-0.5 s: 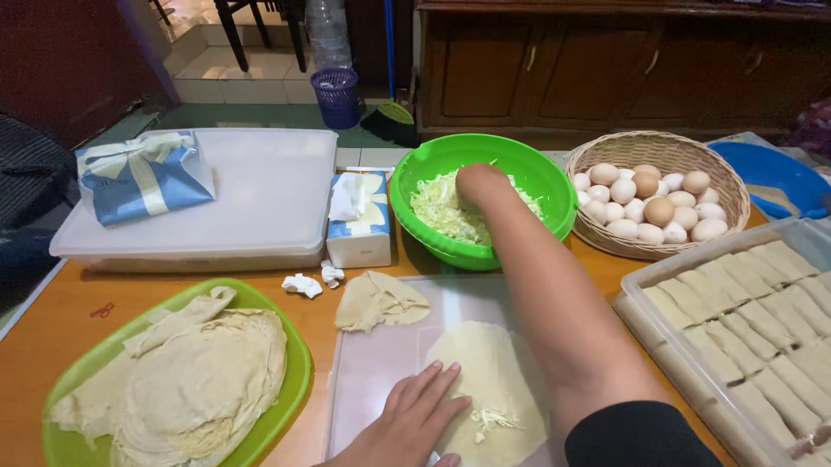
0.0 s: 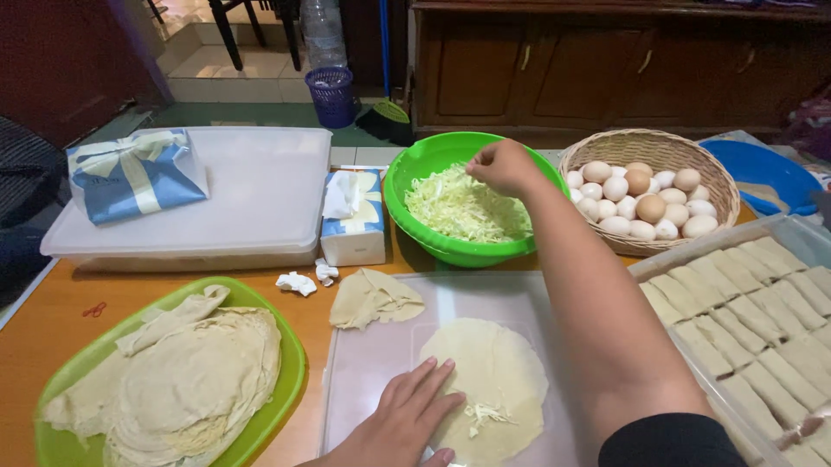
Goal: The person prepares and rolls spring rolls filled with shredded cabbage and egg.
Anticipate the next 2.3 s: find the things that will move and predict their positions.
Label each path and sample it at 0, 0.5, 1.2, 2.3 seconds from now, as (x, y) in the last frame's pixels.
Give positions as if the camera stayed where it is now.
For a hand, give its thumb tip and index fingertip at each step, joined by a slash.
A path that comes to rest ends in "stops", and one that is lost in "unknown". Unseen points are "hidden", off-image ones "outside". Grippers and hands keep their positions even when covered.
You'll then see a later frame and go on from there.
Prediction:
pinch of shredded cabbage: (469, 170) (473, 261) (486, 403) (495, 406)
left hand: (454, 455)/(456, 395) (454, 456)/(461, 396) (454, 454)/(462, 394) outside/(483, 416)
right hand: (468, 171)/(476, 174) (492, 253)/(492, 262) (509, 413)/(499, 407) (521, 450)/(516, 437)

